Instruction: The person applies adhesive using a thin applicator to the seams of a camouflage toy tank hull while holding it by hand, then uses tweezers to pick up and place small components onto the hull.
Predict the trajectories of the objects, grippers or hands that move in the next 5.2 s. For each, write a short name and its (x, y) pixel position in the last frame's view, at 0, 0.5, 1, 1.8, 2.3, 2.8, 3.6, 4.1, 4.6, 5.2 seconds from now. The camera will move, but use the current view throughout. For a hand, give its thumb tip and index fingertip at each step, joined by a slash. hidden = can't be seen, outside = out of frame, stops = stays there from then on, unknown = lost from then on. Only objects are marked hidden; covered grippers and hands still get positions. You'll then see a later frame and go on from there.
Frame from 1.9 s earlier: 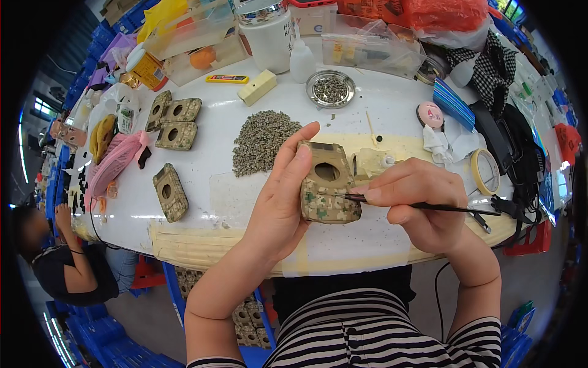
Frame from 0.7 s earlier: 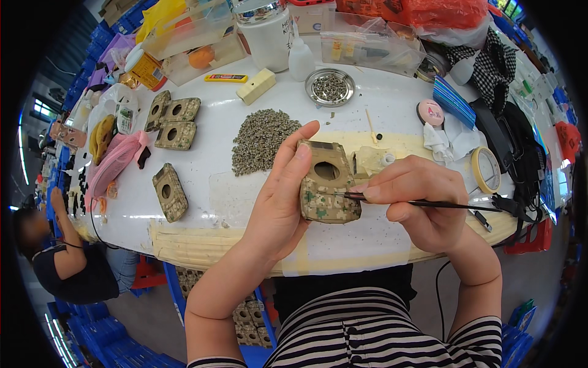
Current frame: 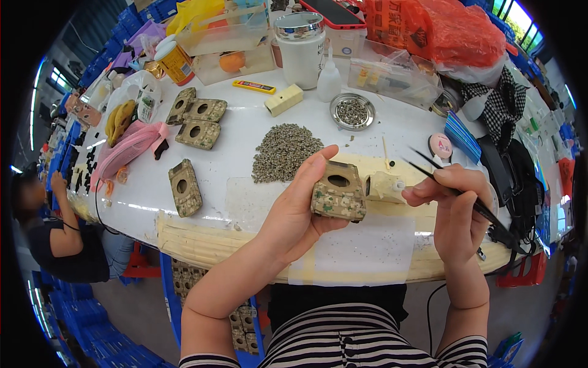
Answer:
camouflage toy tank hull: (339, 191) (336, 189) (328, 182) (344, 203) (347, 207) (348, 209) (346, 207) (345, 190) (347, 192) (349, 195)
black tweezers: (467, 198) (455, 198) (438, 194) (432, 192) (422, 191) (421, 192) (432, 188) (445, 198) (436, 200) (466, 253)
thin wooden-handled glue applicator: hidden (411, 188) (408, 186) (382, 190) (381, 189) (379, 190) (397, 183) (415, 186) (407, 188) (407, 188)
left hand: (314, 158)/(335, 152) (309, 158)/(332, 154) (303, 151)/(325, 144) (317, 161)/(346, 168) (323, 163)/(352, 170) (326, 164)/(353, 172) (324, 165)/(352, 167) (326, 172)/(323, 132) (328, 182)/(320, 134) (330, 184)/(323, 137)
right hand: (463, 194)/(437, 174) (431, 182)/(433, 179) (412, 191)/(418, 175) (390, 193)/(395, 185) (393, 182)/(389, 183) (393, 182)/(388, 184) (407, 175)/(401, 175) (421, 187)/(430, 183) (409, 193)/(422, 176) (405, 291)/(438, 252)

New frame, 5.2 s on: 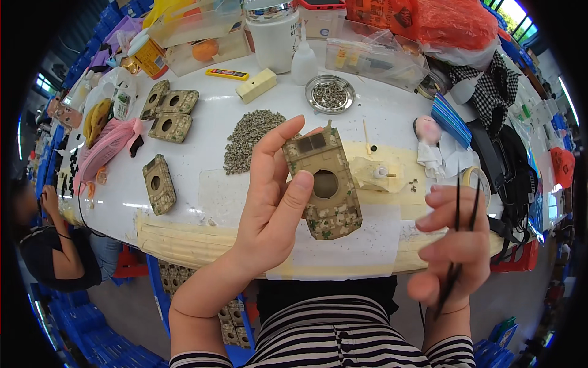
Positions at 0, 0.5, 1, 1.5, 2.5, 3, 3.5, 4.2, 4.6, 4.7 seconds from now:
camouflage toy tank hull: (324, 184) (320, 183) (322, 185) (327, 192) (330, 195) (324, 190) (318, 189) stops
black tweezers: (458, 250) (507, 326) (420, 194) (429, 216) (426, 207) (419, 186) (438, 260) (430, 266) (413, 283) (412, 283)
thin wooden-handled glue applicator: (390, 175) (390, 175) (391, 174) (383, 194) (394, 202) (393, 167) (389, 174) stops
left hand: (302, 172)/(295, 121) (301, 162)/(297, 120) (318, 175)/(307, 129) (328, 182)/(317, 136) (330, 183)/(317, 138) (323, 178)/(311, 132) (314, 177)/(305, 132) stops
right hand: (388, 293)/(425, 248) (505, 353)/(471, 349) (396, 182)/(403, 167) (384, 208)/(394, 193) (389, 201)/(394, 194) (398, 172)/(406, 161) (411, 256)/(423, 234) (401, 265)/(411, 258) (390, 270)/(403, 267) (389, 270)/(402, 267)

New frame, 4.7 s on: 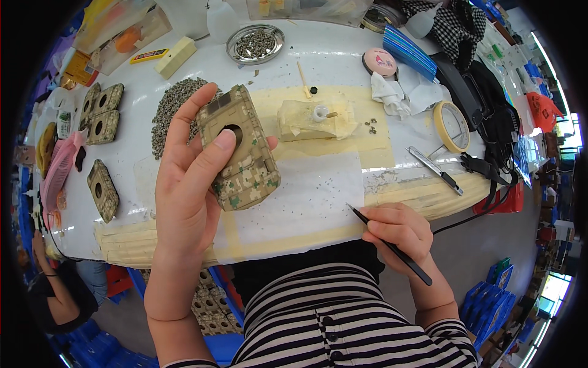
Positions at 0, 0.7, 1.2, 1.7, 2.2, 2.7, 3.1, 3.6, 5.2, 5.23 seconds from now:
black tweezers: (390, 245) (391, 243) (412, 217) (405, 210) (403, 225) (405, 207) (405, 208) (410, 205) (375, 192) (373, 192)
left hand: (227, 133)/(219, 90) (226, 133)/(220, 90) (228, 133)/(222, 90) (227, 132)/(222, 89) (228, 134)/(221, 90) (227, 132)/(221, 89) (225, 133)/(222, 89) (227, 131)/(223, 88) (234, 136)/(205, 90) (233, 136)/(204, 90)
right hand: (360, 232)/(374, 227) (361, 232)/(374, 226) (383, 215)/(389, 211) (377, 212)/(378, 208) (370, 221)/(377, 214) (375, 211)/(375, 206) (375, 211)/(376, 208) (381, 207)/(381, 207) (310, 194)/(328, 174) (308, 196)/(326, 175)

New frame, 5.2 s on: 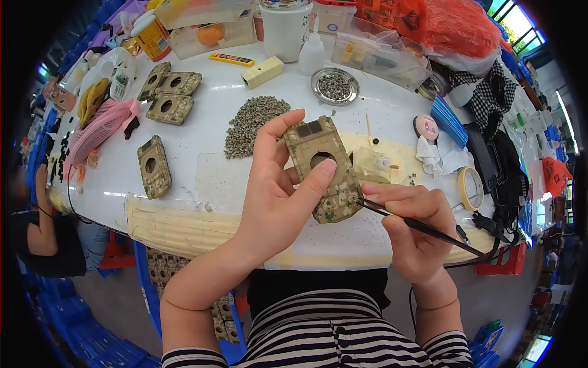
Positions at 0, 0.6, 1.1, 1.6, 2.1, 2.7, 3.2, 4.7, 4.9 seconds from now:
camouflage toy tank hull: (324, 170) (322, 169) (322, 170) (336, 189) (341, 202) (340, 200) (341, 201) (341, 200) (339, 195)
black tweezers: (419, 225) (407, 237) (408, 236) (424, 238) (408, 254) (415, 249) (431, 207) (432, 201) (424, 218)
left hand: (324, 163)/(302, 117) (325, 166)/(299, 114) (328, 167)/(300, 116) (339, 184)/(344, 172) (345, 196)/(352, 195) (341, 196)/(345, 197) (343, 197)/(347, 196) (345, 193)/(351, 193) (343, 187)/(354, 185)
right hand: (373, 221)/(391, 209) (358, 228)/(378, 215) (361, 227)/(383, 216) (377, 228)/(403, 214) (363, 243)/(385, 224) (369, 239)/(392, 221) (397, 206)/(403, 199) (404, 202)/(406, 194) (398, 225)/(407, 211)

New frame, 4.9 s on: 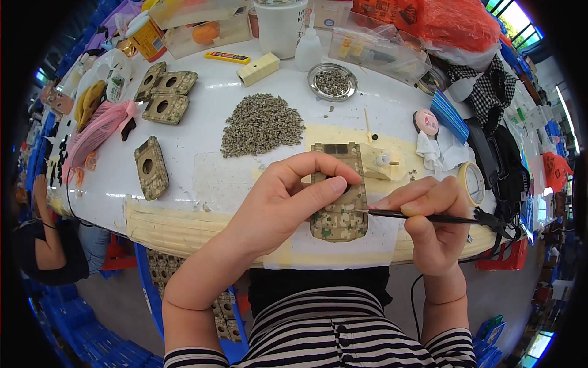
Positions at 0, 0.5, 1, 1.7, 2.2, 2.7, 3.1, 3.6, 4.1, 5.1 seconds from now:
camouflage toy tank hull: (338, 193) (337, 191) (336, 184) (333, 182) (333, 183) (333, 181) (336, 186) (341, 196) (339, 192) (346, 203)
black tweezers: (425, 216) (424, 224) (427, 219) (425, 222) (426, 223) (417, 230) (427, 235) (412, 250) (404, 256) (429, 187)
left hand: (342, 184)/(353, 182) (339, 189)/(351, 176) (337, 190)/(346, 173) (335, 190)/(343, 173) (332, 190)/(341, 172) (332, 189)/(340, 170) (335, 191)/(343, 178) (347, 201)/(353, 193) (346, 196)/(350, 194) (351, 215)/(353, 211)
right hand: (399, 223)/(408, 209) (388, 233)/(399, 218) (390, 223)/(400, 212) (384, 222)/(394, 213) (385, 223)/(396, 215) (376, 232)/(392, 220) (383, 235)/(404, 218) (366, 242)/(389, 222) (365, 248)/(386, 227) (414, 186)/(404, 188)

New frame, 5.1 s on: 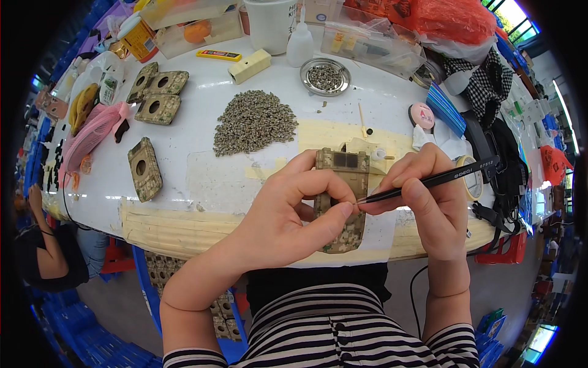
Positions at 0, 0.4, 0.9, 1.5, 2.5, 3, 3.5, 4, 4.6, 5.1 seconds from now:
camouflage toy tank hull: (341, 200) (341, 199) (336, 195) (333, 188) (332, 187) (330, 187) (331, 188) (339, 202) (335, 198) (335, 195)
black tweezers: (425, 182) (424, 181) (433, 207) (418, 236) (417, 243) (410, 248) (418, 234) (426, 225) (417, 233) (398, 206)
left hand: (346, 212)/(348, 207) (347, 211)/(349, 205) (339, 198)/(342, 193) (338, 192)/(341, 180) (340, 197)/(340, 176) (342, 201)/(337, 175) (342, 199)/(339, 172) (345, 202)/(348, 201) (341, 192)/(343, 198) (343, 197)/(348, 193)
right hand: (410, 181)/(400, 183) (408, 180)/(400, 184) (405, 208)/(407, 200) (371, 241)/(390, 224) (364, 244)/(387, 226) (360, 247)/(385, 227) (379, 241)/(392, 222) (389, 239)/(408, 212) (371, 238)/(390, 216) (371, 211)/(376, 200)

